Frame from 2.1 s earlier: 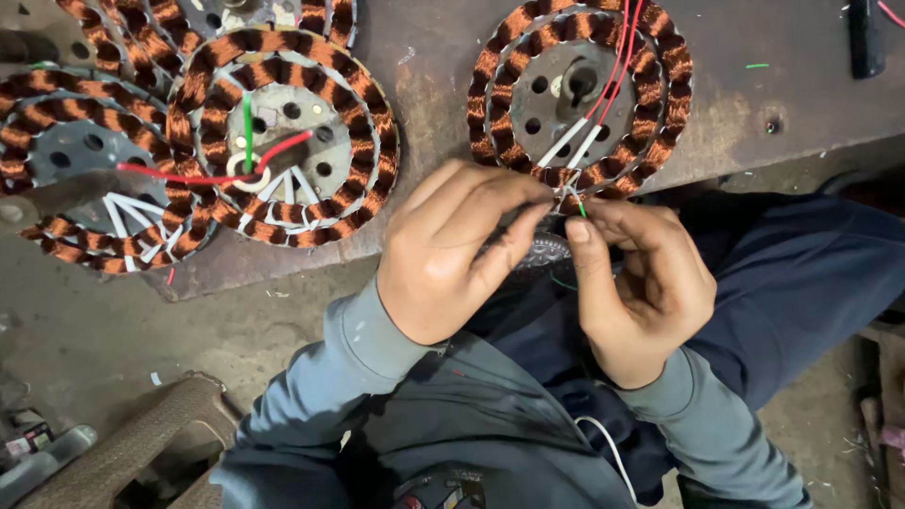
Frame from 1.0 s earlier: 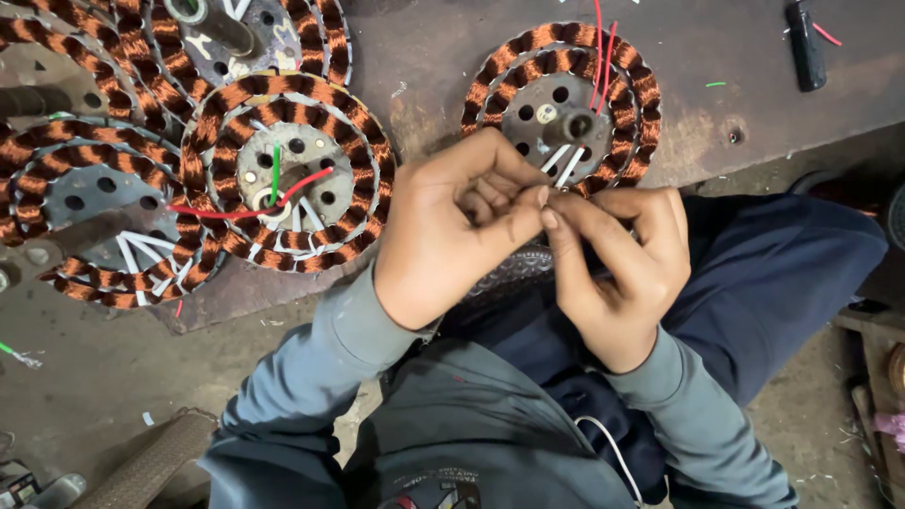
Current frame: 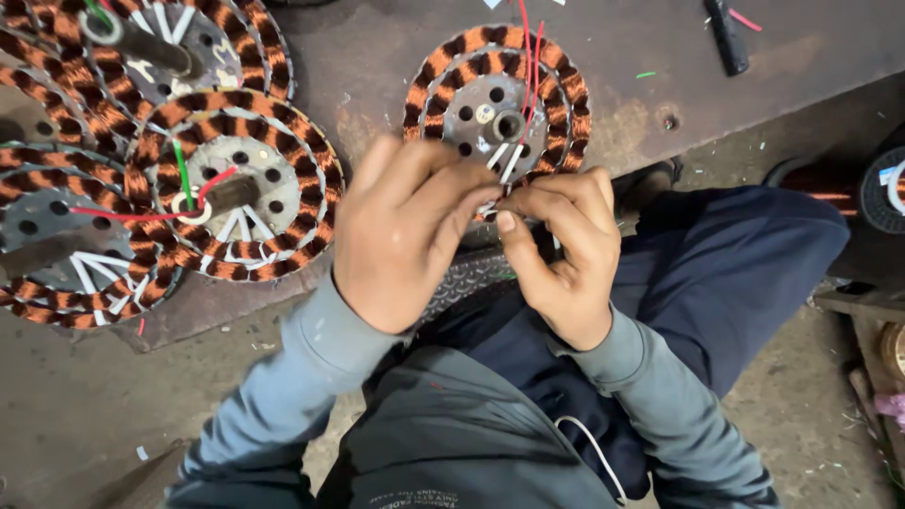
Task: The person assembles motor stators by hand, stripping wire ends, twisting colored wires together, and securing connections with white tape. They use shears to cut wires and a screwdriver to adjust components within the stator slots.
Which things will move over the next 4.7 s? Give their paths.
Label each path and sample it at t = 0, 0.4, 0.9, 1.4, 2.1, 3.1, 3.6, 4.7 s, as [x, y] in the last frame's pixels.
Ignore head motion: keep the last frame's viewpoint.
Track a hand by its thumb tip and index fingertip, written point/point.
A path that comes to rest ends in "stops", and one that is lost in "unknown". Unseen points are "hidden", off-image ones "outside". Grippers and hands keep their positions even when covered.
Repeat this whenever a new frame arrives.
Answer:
left hand: [483, 195]/[482, 174] [495, 231]/[488, 207] [481, 218]/[469, 196] [490, 208]/[484, 179] [493, 242]/[483, 216] [493, 227]/[481, 204] [492, 224]/[483, 199] [492, 209]/[485, 187]

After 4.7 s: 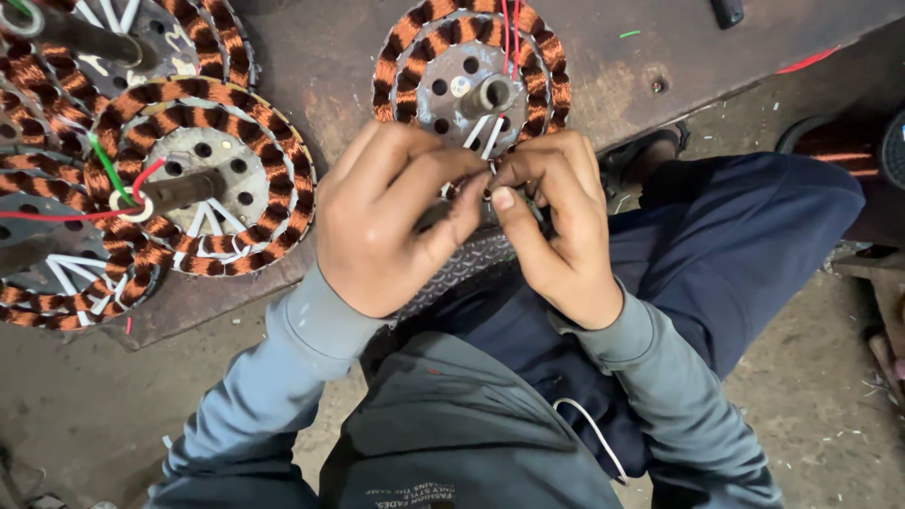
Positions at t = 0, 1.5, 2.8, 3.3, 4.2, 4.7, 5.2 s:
green lead wire: hidden [552, 206] [537, 251] [559, 197] [570, 193] [572, 193] [581, 215]
white insulating sleeve: hidden [544, 187] [535, 233] [558, 178] [571, 185] [572, 188] hidden
large metal shears: hidden hidden [584, 178] [812, 341] [565, 307] [550, 290] [637, 285]
left hand: [481, 188]/[471, 165] [490, 185]/[479, 170] [484, 219]/[482, 197] [497, 189]/[488, 167] [502, 201]/[491, 184] [499, 199]/[483, 184] [491, 193]/[485, 162]
right hand: [503, 193]/[506, 180] [612, 155]/[631, 160] [593, 192]/[612, 174] [761, 439]/[793, 414] [587, 424]/[578, 361] [555, 380]/[558, 355] [605, 371]/[614, 354]

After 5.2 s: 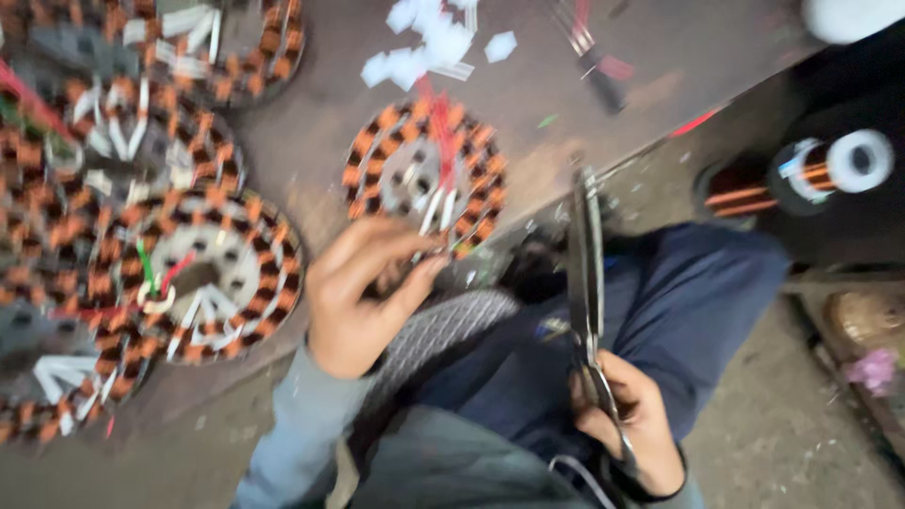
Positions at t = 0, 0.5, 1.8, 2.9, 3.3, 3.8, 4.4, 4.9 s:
green lead wire: [510, 269] [520, 285] [513, 324] [517, 265] [488, 254] [463, 267] [588, 205] [578, 98]
white insulating sleeve: hidden hidden [509, 280] [501, 251] [478, 244] [454, 250] [546, 186] [559, 147]
large metal shears: [588, 325] [631, 290] hidden hidden hidden hidden hidden hidden
left hand: [435, 259]/[427, 235] [447, 256]/[443, 229] [481, 240]/[475, 213] [459, 239]/[450, 210] [439, 225]/[427, 200] [443, 228]/[431, 200] [469, 202]/[487, 163] [477, 198]/[494, 179]
right hand: [573, 410]/[580, 393] [605, 361]/[622, 363] [458, 229]/[457, 203] [481, 198]/[478, 181] [501, 191]/[498, 176] [493, 278]/[494, 242] [547, 202]/[562, 184] [574, 160]/[580, 125]

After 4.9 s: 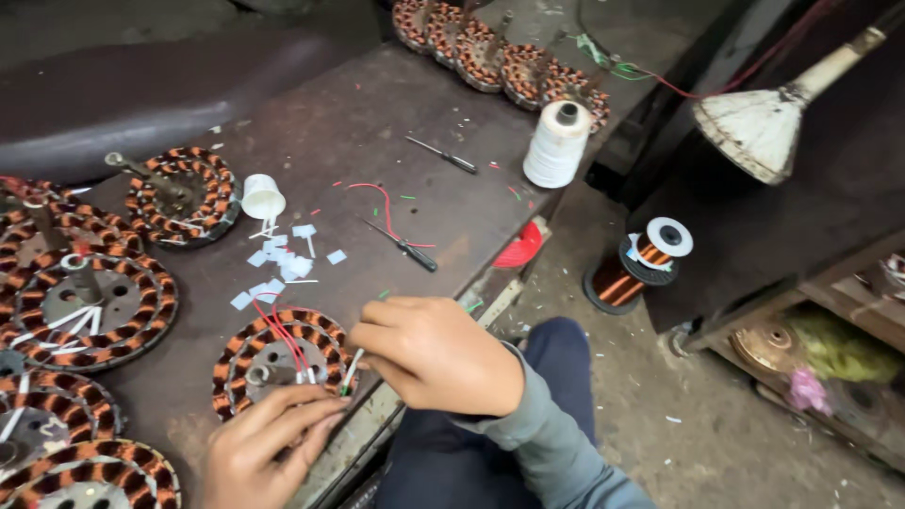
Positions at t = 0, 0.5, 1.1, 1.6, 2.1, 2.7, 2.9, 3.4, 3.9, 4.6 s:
green lead wire: [371, 322] [340, 373] [285, 431] hidden hidden hidden hidden hidden hidden hidden
white insulating sleeve: [353, 366] [315, 390] [305, 417] [386, 327] [420, 288] [416, 293] [420, 290] [423, 290] [358, 359] [299, 399]
left hand: [333, 416]/[339, 395] [301, 425]/[302, 404] [279, 446]/[272, 403] [293, 430]/[281, 400] [335, 402]/[322, 375] [338, 399]/[327, 372] [340, 402]/[331, 376] [341, 398]/[335, 375] [319, 414]/[308, 383] [301, 432]/[287, 393]
right hand: [370, 369]/[361, 347] [339, 379]/[324, 359] [323, 403]/[317, 386] unknown

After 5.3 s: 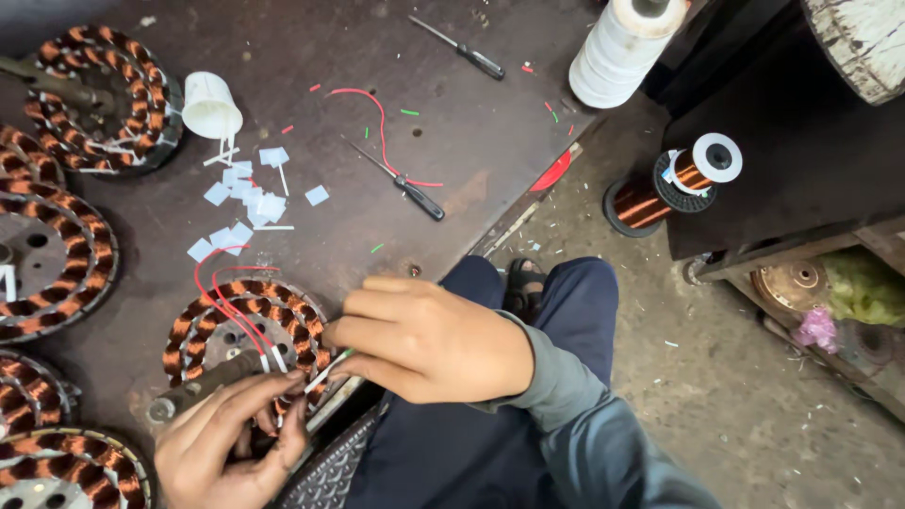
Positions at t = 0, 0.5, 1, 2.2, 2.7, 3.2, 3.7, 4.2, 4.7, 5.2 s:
green lead wire: [344, 355] hidden hidden [370, 436] [364, 414] [350, 405] [351, 413] [345, 405] [331, 407] [339, 397]
white insulating sleeve: [321, 376] [283, 378] [302, 386] [296, 419] [298, 415] [299, 415] [301, 416] [298, 419] stops
left hand: [299, 405]/[283, 377] [288, 408]/[269, 372] [291, 397]/[275, 369] [273, 420]/[267, 385] [274, 420]/[270, 382] [276, 422]/[274, 384] [275, 420]/[273, 386] [271, 426]/[270, 390] [271, 432]/[268, 393] [273, 436]/[268, 395]
right hand: [347, 374]/[338, 344] [339, 361]/[308, 340] [355, 372]/[313, 351] [420, 403]/[366, 405] [391, 377]/[348, 384] [364, 375]/[330, 374] [345, 388]/[320, 378] [339, 380]/[314, 371] [301, 382]/[285, 375] [296, 397]/[291, 378]

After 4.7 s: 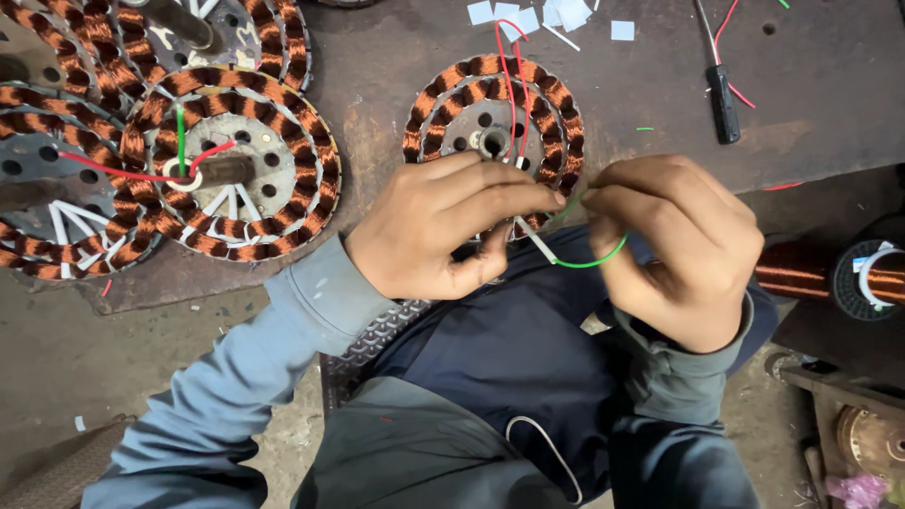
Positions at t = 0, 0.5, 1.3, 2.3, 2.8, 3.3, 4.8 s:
green lead wire: [611, 254] [615, 250] [609, 257] [548, 278] [632, 254] [640, 240] [581, 256]
white insulating sleeve: [537, 240] [537, 241] [530, 243] [521, 255] [570, 235] [577, 231] [521, 221]
left hand: [498, 231]/[547, 197] [497, 236]/[545, 198] [500, 229]/[541, 196] [502, 231]/[552, 182] [546, 205]/[588, 182] [551, 213]/[596, 184] [496, 195]/[524, 139]
right hand: [590, 210]/[602, 192] [566, 219]/[582, 199] [587, 212]/[582, 190] [580, 261]/[559, 207] [613, 226]/[604, 188] [618, 210]/[615, 197] [563, 236]/[582, 224]

